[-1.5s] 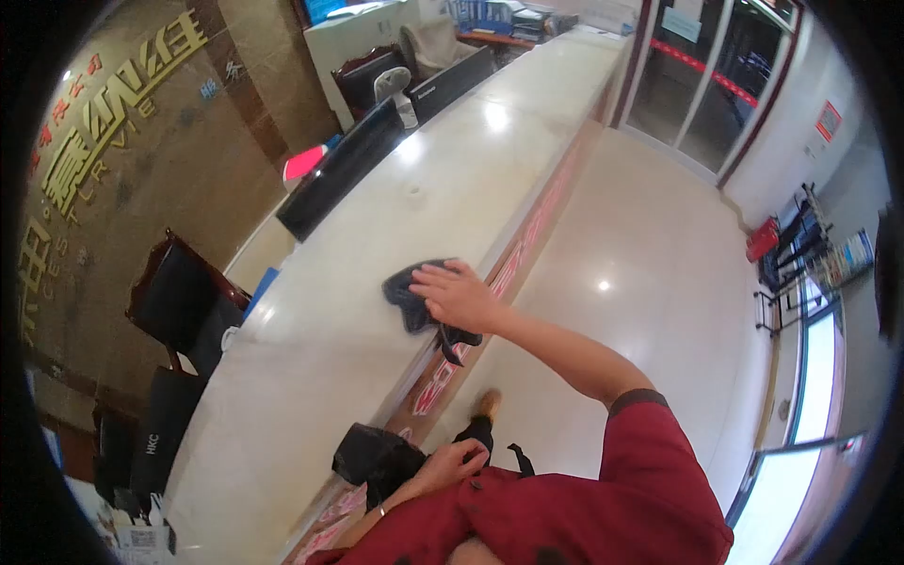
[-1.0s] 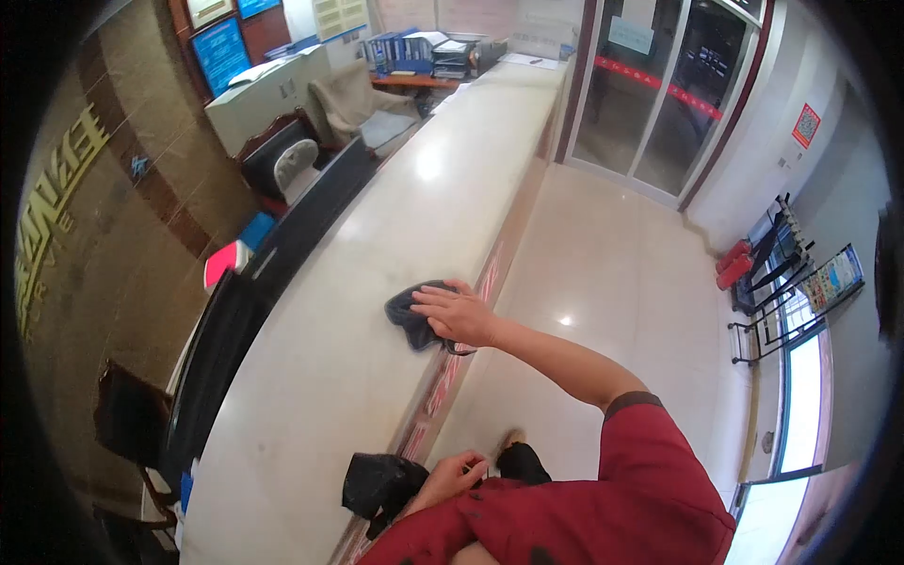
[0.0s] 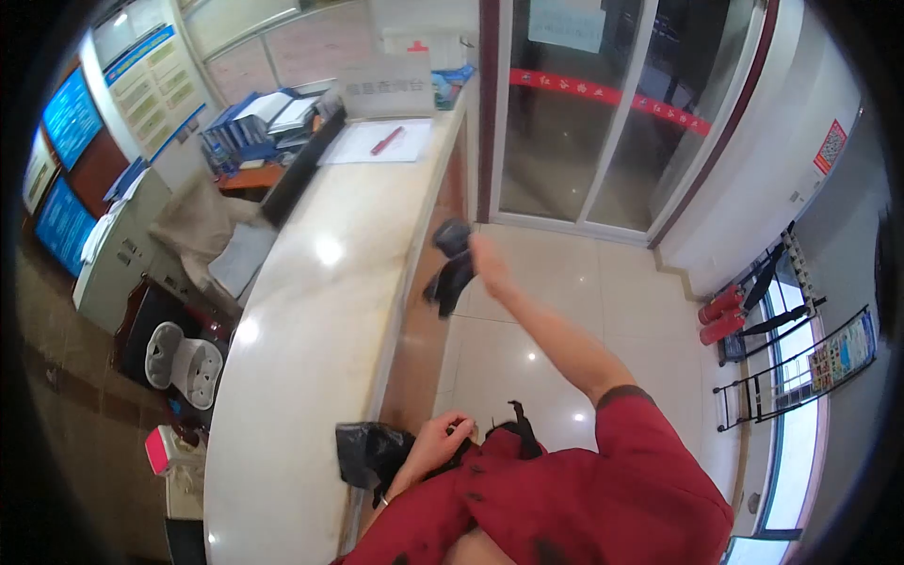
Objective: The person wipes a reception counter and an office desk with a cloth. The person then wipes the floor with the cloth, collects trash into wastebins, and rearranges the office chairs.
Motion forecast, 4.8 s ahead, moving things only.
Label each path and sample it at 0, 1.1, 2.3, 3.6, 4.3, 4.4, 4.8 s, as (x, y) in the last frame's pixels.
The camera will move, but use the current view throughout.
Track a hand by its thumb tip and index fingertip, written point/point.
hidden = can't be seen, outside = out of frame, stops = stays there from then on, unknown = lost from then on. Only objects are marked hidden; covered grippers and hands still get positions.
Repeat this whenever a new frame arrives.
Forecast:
dark blue cloth: (452, 263) (536, 131) (533, 120) (538, 91) (550, 62) (554, 62) (569, 49)
black plastic bag: (374, 455) (493, 124) (499, 118) (508, 86) (525, 53) (526, 53) (548, 43)
sliding glass door with paper notice: (562, 92) (564, 74) (608, 96) (610, 83) hidden hidden hidden
left hand: (465, 420)/(466, 421) (536, 128)/(531, 134) (536, 118)/(531, 125) (539, 91)/(533, 94) (549, 59)/(546, 64) (551, 59)/(548, 64) (568, 47)/(566, 50)
right hand: (469, 241)/(461, 245) (630, 61)/(645, 60) (680, 72)/(693, 76) (565, 170)/(563, 173) (567, 115)/(568, 115) (570, 92)/(568, 93) (598, 108)/(602, 109)

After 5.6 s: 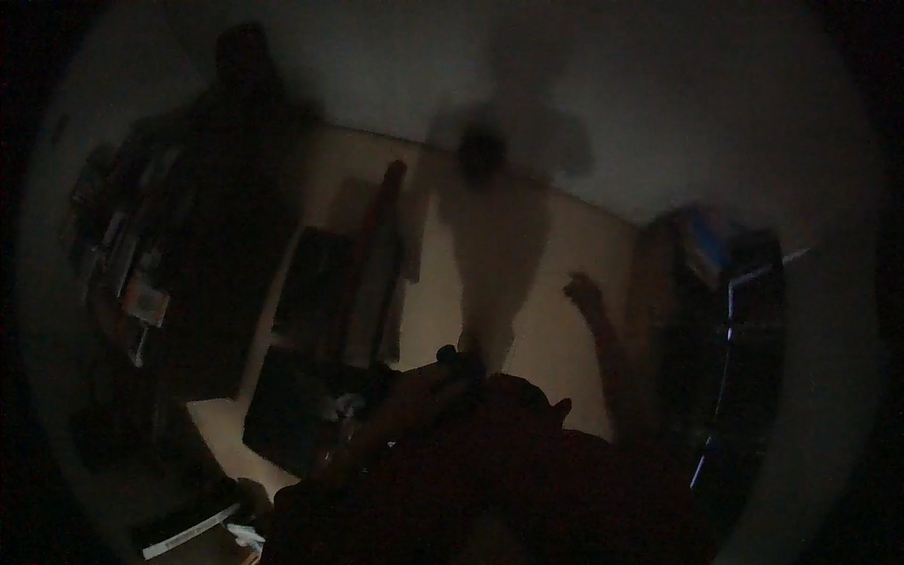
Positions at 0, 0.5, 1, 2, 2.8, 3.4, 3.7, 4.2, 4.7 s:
dark blue cloth: (455, 364) (403, 142) (349, 91) (260, 38) (201, 128) (178, 183) (174, 202) (155, 255) (163, 215)
black plastic bag: hidden hidden hidden (247, 56) (206, 129) (214, 200) (209, 206) (198, 194) (195, 207)
left hand: (471, 399)/(468, 398) (418, 147)/(418, 158) (341, 100)/(346, 110) (263, 36)/(264, 42) (206, 112)/(206, 119) (187, 233)/(193, 235) (178, 252)/(185, 256) (178, 239)/(185, 246) (176, 244)/(180, 252)
right hand: (573, 287)/(571, 284) (552, 197)/(551, 197) outside outside (189, 127)/(190, 134) (189, 172)/(178, 179) (183, 189)/(175, 198) (165, 249)/(157, 256) (174, 208)/(167, 216)

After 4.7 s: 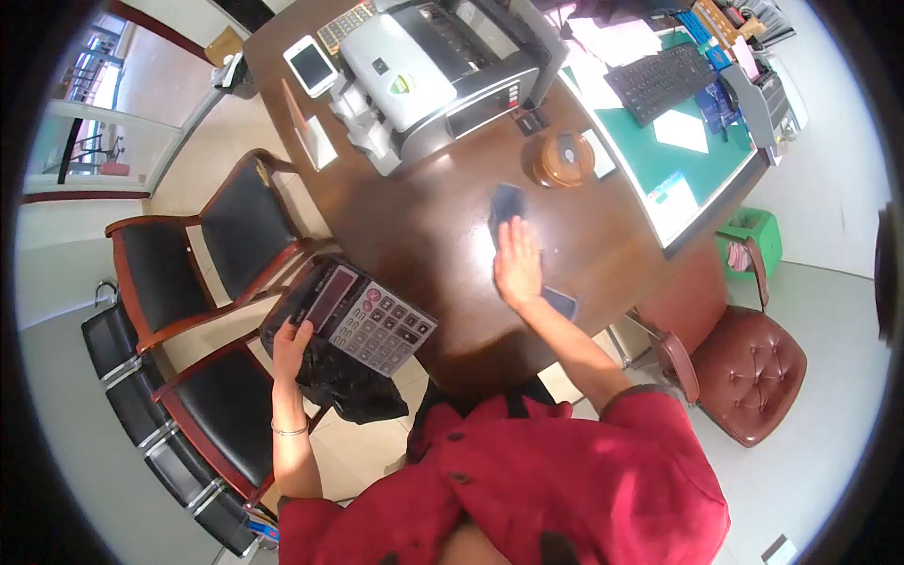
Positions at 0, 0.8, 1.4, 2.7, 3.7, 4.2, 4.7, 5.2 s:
dark blue cloth: (508, 219) (619, 212) (683, 254) (758, 169) (594, 291) (459, 321) (389, 254) (393, 250)
black plastic bag: (346, 381) (409, 278) (409, 260) (590, 354) (519, 453) (423, 507) (348, 470) (277, 251)
silver desktop calculator: (367, 318) (475, 201) (480, 195) stops
left hand: (307, 320)/(310, 309) (427, 184)/(427, 177) (427, 175)/(428, 183) (618, 347)/(617, 351) (557, 445)/(561, 441) (439, 483)/(445, 478) (372, 434)/(376, 431) (320, 178)/(300, 168)
right hand: (494, 259)/(496, 232) (614, 237)/(622, 218) (675, 278)/(683, 261) (744, 180)/(742, 175) (596, 314)/(587, 294) (445, 299)/(433, 279) (365, 216)/(357, 196) (383, 254)/(381, 225)

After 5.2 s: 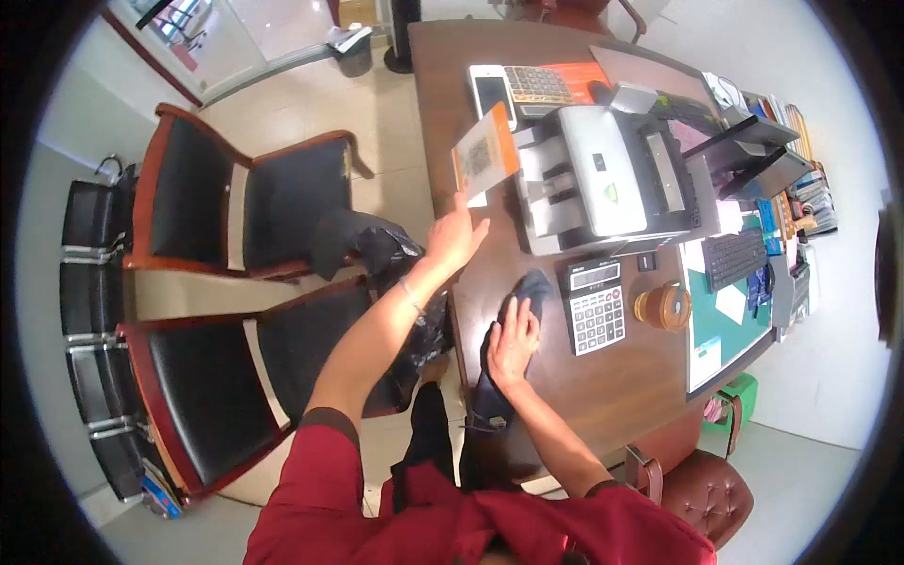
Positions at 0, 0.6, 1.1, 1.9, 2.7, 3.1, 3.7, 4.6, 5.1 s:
dark blue cloth: (514, 328) (465, 240) (465, 275) (540, 312) (505, 459) (583, 460) (582, 413) (497, 397) (487, 482)
black plastic bag: (388, 268) (392, 233) (351, 275) (430, 250) (490, 434) (517, 504) (560, 465) (527, 466) (508, 465)
orange and white QR code sign stand: (484, 155) (364, 184) (370, 183) (505, 183) (525, 213) (525, 213) (525, 213) hidden hidden
left hand: (482, 223)/(462, 199) (375, 210)/(364, 196) (383, 209)/(378, 219) (502, 213)/(493, 192) (506, 403)/(504, 377) (556, 460)/(567, 447) (580, 425)/(593, 418) (578, 414)/(591, 397) (589, 432)/(597, 422)
right hand: (499, 325)/(514, 299) (470, 180)/(492, 157) (448, 254)/(440, 255) (527, 317)/(543, 294) (502, 470)/(504, 458) (565, 467)/(581, 463) (584, 414)/(587, 411) (492, 396)/(499, 390) (480, 489)/(483, 483)

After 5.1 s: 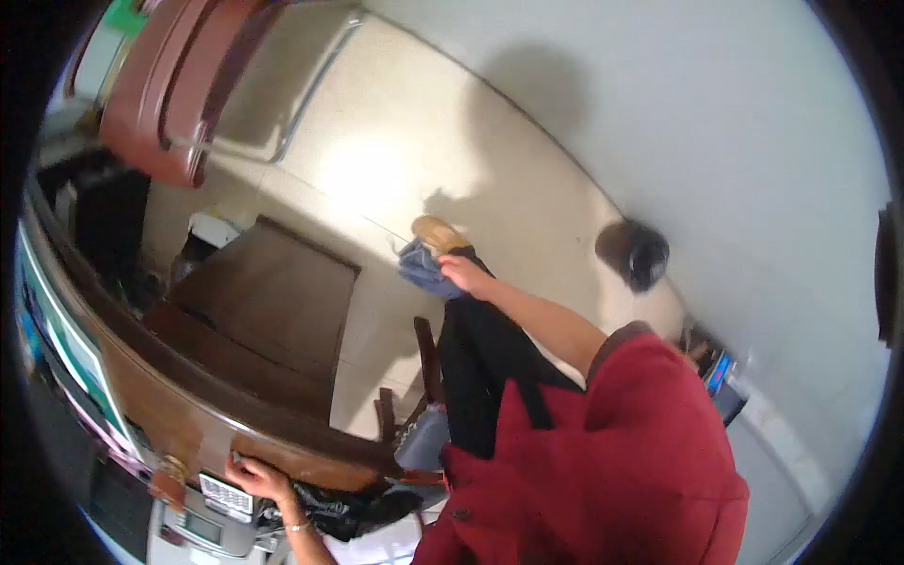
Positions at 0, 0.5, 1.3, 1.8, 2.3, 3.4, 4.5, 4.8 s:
dark blue cloth: (427, 268) (589, 348) (678, 364) (643, 346) (596, 294) (567, 203) (578, 213) (591, 218)
black plastic bag: (346, 508) (405, 522) (681, 394) (614, 366) (581, 338) (577, 303) (581, 318) (576, 323)
left hand: (239, 459)/(226, 452) (329, 458)/(327, 449) (692, 385)/(694, 381) (650, 355)/(640, 343) (612, 309)/(597, 301) (624, 322)/(618, 310) (627, 333)/(621, 322) (625, 337)/(618, 326)
right hand: (444, 272)/(434, 269) (601, 350)/(591, 339) (684, 364)/(678, 357) (645, 333)/(638, 332) (601, 287)/(593, 287) (572, 207)/(567, 203) (581, 219)/(574, 215) (590, 226)/(591, 216)

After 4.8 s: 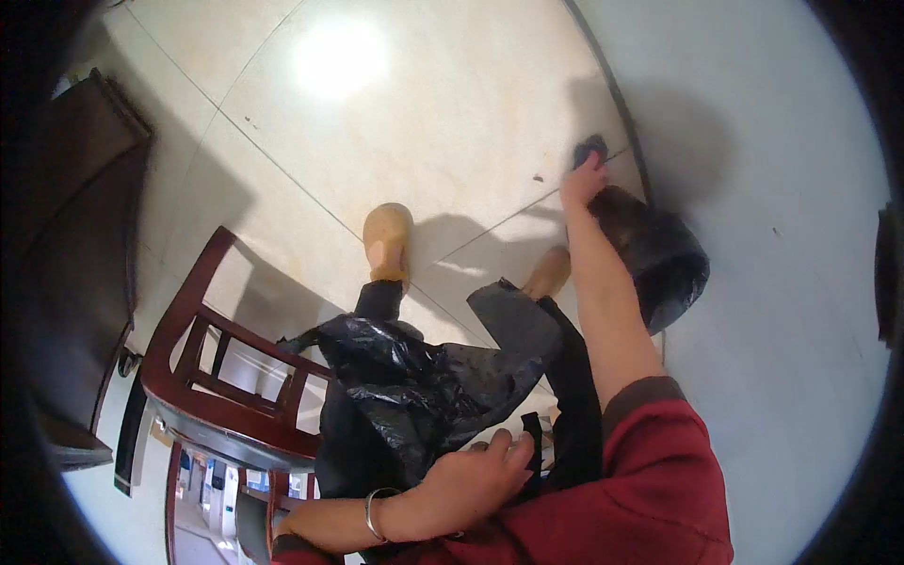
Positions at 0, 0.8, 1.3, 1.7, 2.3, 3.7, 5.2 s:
dark blue cloth: (589, 153) (591, 126) (534, 159) (490, 194) (643, 343) (602, 143) (233, 146)
black plastic bag: (417, 379) (428, 375) (434, 374) (431, 372) (443, 373) (426, 365) (319, 359)
right hand: (582, 166)/(591, 150) (587, 147)/(592, 126) (499, 185)/(522, 158) (488, 216)/(492, 198) (652, 330)/(647, 324) (592, 157)/(596, 152) (242, 159)/(235, 148)

